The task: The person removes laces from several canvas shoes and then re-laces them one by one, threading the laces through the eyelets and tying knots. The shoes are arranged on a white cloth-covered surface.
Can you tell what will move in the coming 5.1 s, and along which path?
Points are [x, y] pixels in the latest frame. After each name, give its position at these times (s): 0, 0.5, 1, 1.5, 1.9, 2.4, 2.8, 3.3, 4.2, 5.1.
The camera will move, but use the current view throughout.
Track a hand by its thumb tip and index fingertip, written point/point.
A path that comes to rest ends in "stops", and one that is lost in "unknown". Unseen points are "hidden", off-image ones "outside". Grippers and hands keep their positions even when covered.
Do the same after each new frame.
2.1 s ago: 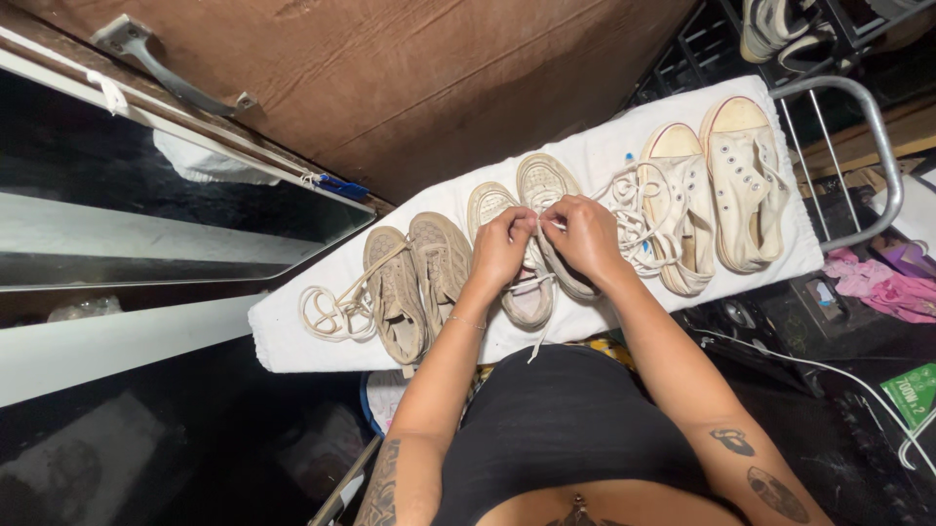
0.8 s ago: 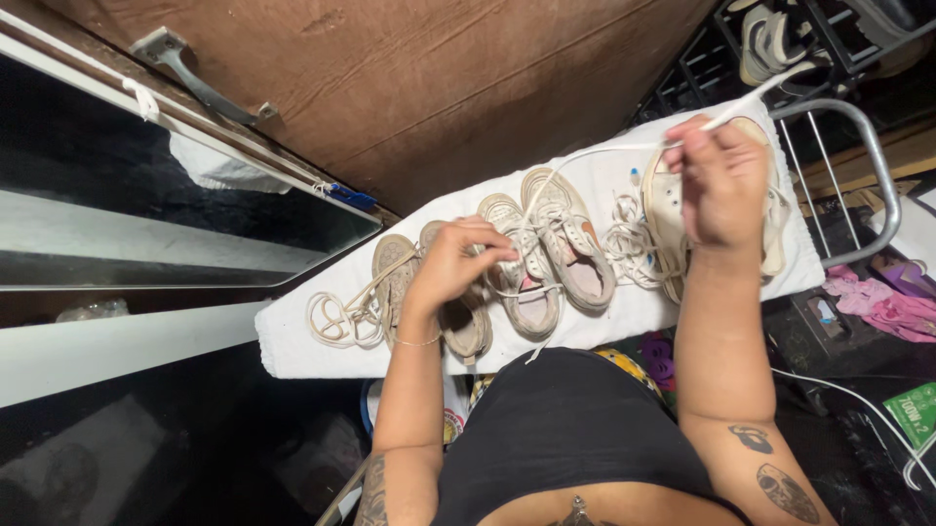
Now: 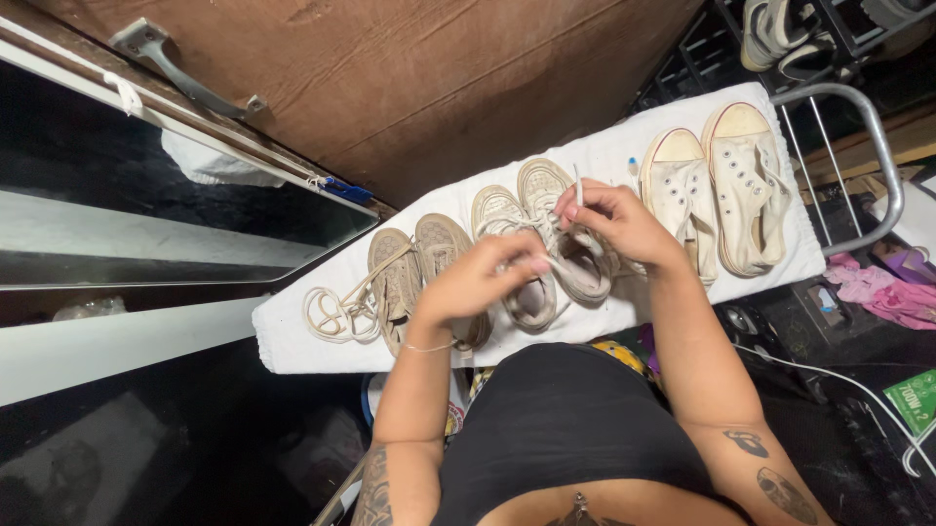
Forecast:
white shoelace: [559, 241] [547, 215] [544, 249] [548, 219] [568, 221] [573, 223] [580, 220] [567, 215] [612, 196] [582, 215]
left hand: [540, 268]/[536, 274] [541, 220]/[536, 225] [556, 201]/[571, 206] [533, 167]/[529, 166] [565, 220]/[561, 217] [573, 219]/[570, 216] [571, 221]/[561, 211] [559, 206]/[564, 205] [616, 186]/[617, 175] [564, 221]/[575, 228]
right hand: [569, 213]/[564, 222] [573, 206]/[539, 198] [543, 232]/[539, 245] [570, 239]/[583, 216] [586, 218]/[583, 219] [590, 206]/[582, 215] [596, 198]/[595, 195] [577, 206]/[581, 204] [621, 207]/[630, 163] [618, 194]/[620, 192]

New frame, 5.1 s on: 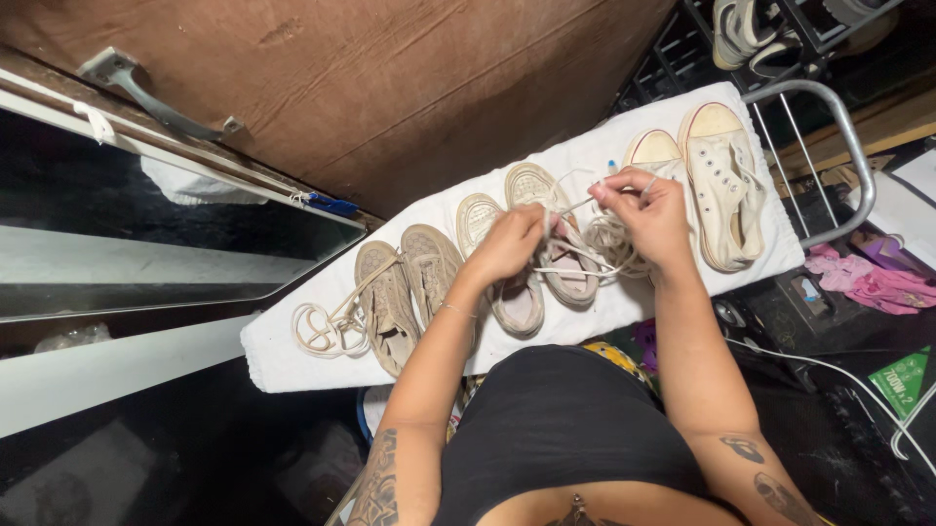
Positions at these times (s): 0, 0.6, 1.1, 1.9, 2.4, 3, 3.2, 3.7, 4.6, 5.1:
white shoelace: [563, 216] [560, 178] [560, 212] [546, 233] [540, 232] [545, 227] [545, 228] [555, 216] [593, 197] [584, 191]
left hand: [545, 223]/[557, 229] [441, 194]/[442, 216] [554, 212]/[554, 213] [537, 244]/[529, 237] [530, 228]/[529, 229] [531, 237]/[529, 229] [535, 232]/[529, 228] [540, 202]/[556, 194] [581, 221]/[568, 205] [507, 193]/[527, 200]
right hand: [597, 194]/[599, 192] [663, 171]/[664, 172] [562, 212]/[557, 199] [551, 234]/[554, 227] [542, 235]/[545, 228] [556, 236]/[563, 227] [548, 232]/[551, 224] [568, 216]/[563, 218] [614, 190]/[606, 189] [677, 166]/[670, 171]

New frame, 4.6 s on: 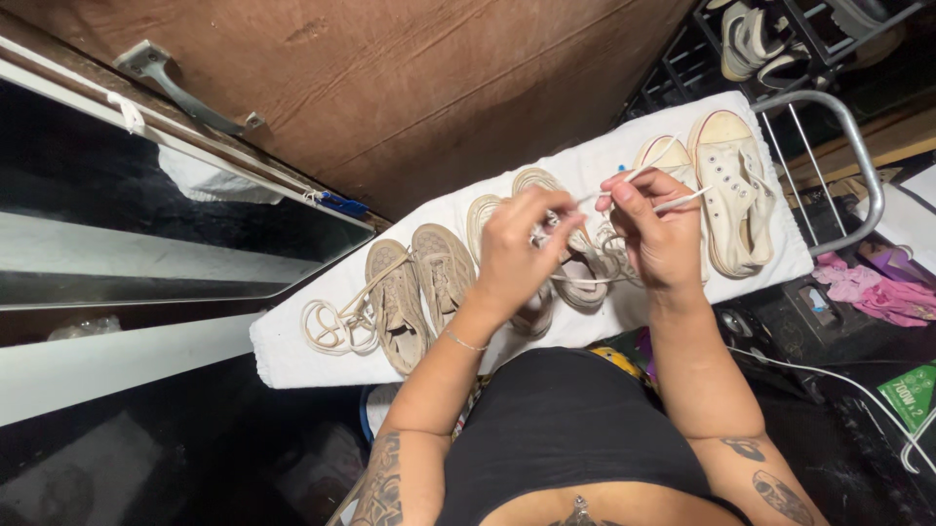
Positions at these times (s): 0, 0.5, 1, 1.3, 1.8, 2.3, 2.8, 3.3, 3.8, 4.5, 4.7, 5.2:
white shoelace: [600, 194] [590, 188] [562, 203] [559, 226] [557, 231] [566, 229] [567, 230] [571, 228] [630, 204] [653, 222] [651, 207] [634, 225]
off-white sneaker with pink lining: [563, 238] [563, 238] [563, 238] [558, 233] [562, 232] [565, 235] [564, 235] [565, 233] [573, 232] [602, 236] [597, 233] [580, 229]
left hand: [587, 217]/[575, 202] [515, 189]/[534, 197] [528, 166]/[531, 163] [537, 218]/[537, 213] [543, 224]/[548, 219] [556, 231]/[554, 230] [561, 232]/[555, 235] [572, 233]/[561, 226] [587, 218]/[586, 217] [623, 211]/[618, 178] [592, 238]/[600, 221] [559, 271]/[549, 262]
right hand: [620, 188]/[612, 187] [683, 164]/[676, 169] [605, 209]/[601, 208] [560, 248]/[575, 206] [573, 232]/[575, 222] [579, 226]/[578, 226] [578, 224]/[577, 229] [577, 219]/[581, 218] [678, 188]/[687, 183] [631, 218]/[625, 210] [669, 210]/[660, 196] [761, 138]/[732, 150]

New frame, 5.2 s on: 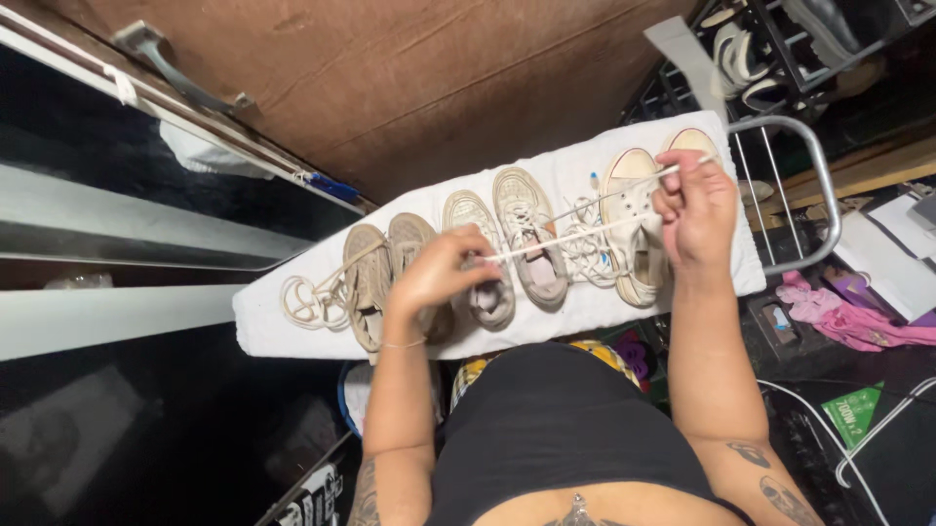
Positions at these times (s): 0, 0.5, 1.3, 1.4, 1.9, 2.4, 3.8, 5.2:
white shoelace: [570, 235] [513, 218] [518, 227] [516, 232] [513, 232] [511, 234] [524, 249] [536, 222]
left hand: [496, 275]/[489, 265] [282, 165]/[304, 194] [523, 242]/[504, 234] [517, 242]/[505, 233] [499, 241]/[499, 232] [501, 245]/[500, 234] [474, 218]/[489, 219] [532, 234]/[524, 238]
right hand: [690, 160]/[664, 169] [857, 163]/[807, 174] [536, 238]/[529, 233] [534, 242]/[530, 234] [524, 244]/[525, 238] [521, 240]/[523, 236] [596, 204]/[587, 205] [546, 224]/[544, 225]

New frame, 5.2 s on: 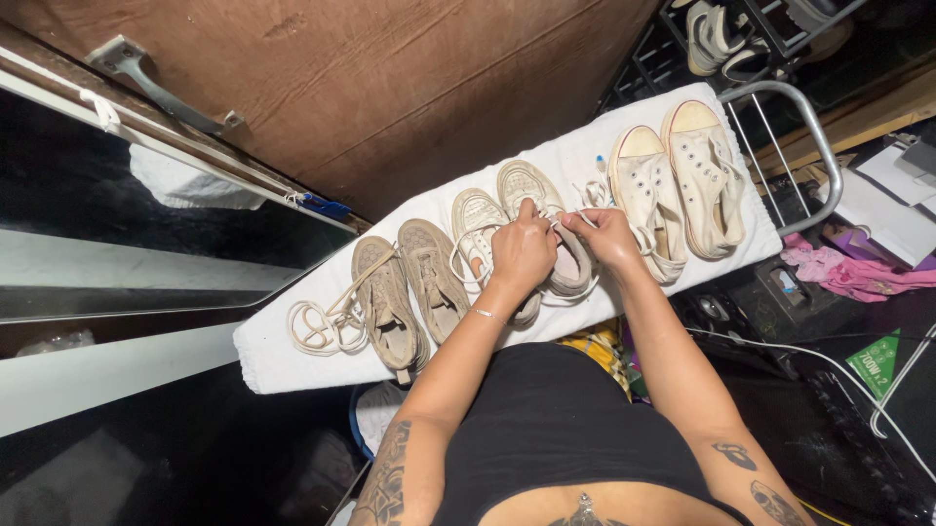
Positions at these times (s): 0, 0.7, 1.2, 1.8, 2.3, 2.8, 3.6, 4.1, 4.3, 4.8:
white shoelace: [556, 219] [566, 222] [598, 209] [555, 224] [564, 217] [575, 241] [562, 224] [571, 221] [579, 244] [550, 239]
left hand: [555, 232]/[546, 237] [564, 233]/[560, 211] [574, 209]/[585, 196] [519, 181]/[515, 183] [550, 226]/[551, 218] [562, 256]/[561, 253] [575, 246]/[554, 208] [564, 223]/[568, 223] [560, 230]/[557, 210] [542, 248]/[532, 246]
right hand: [564, 220]/[561, 221] [569, 213]/[573, 211] [594, 220]/[591, 198] [590, 207]/[583, 195] [572, 213]/[575, 198] [599, 187]/[587, 182] [581, 199]/[567, 189] [566, 214]/[559, 207] [623, 176]/[615, 180] [556, 239]/[562, 233]

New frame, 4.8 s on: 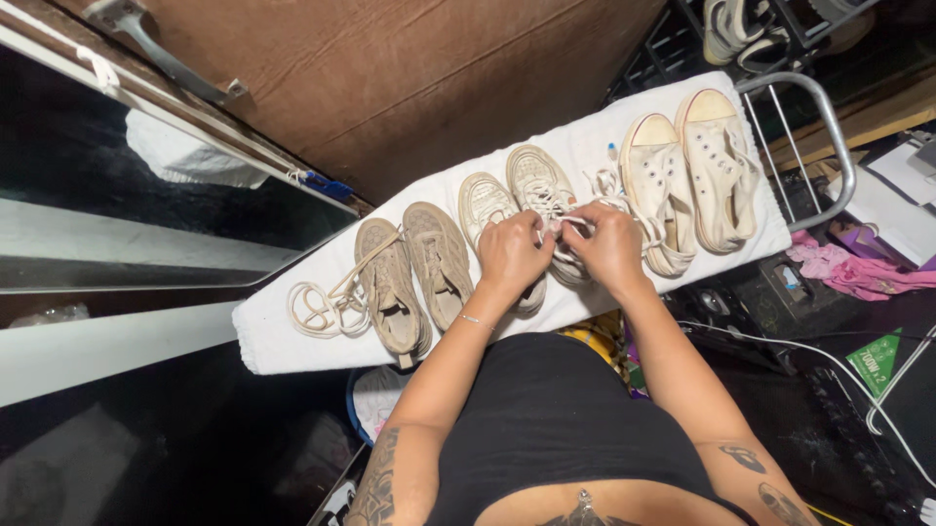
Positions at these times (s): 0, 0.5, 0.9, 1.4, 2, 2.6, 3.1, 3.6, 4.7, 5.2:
white shoelace: [557, 224] [549, 227] [545, 222] [549, 209] [600, 209] [604, 197] [505, 214] [548, 234] [572, 224] [652, 210]
left hand: [549, 232]/[538, 231] [541, 231]/[537, 225] [537, 223]/[535, 220] [531, 208]/[547, 197] [580, 257]/[568, 204] [624, 258]/[606, 236] [414, 155]/[436, 168] [545, 196]/[541, 188] [571, 228]/[564, 210] [542, 191]/[546, 184]
right hand: [564, 224]/[570, 218] [555, 232]/[558, 225] [552, 223]/[552, 214] [565, 214]/[560, 211] [648, 195]/[639, 190] [636, 189]/[626, 187] [585, 233]/[582, 246] [569, 239]/[583, 238] [589, 206]/[592, 204] [806, 184]/[790, 200]

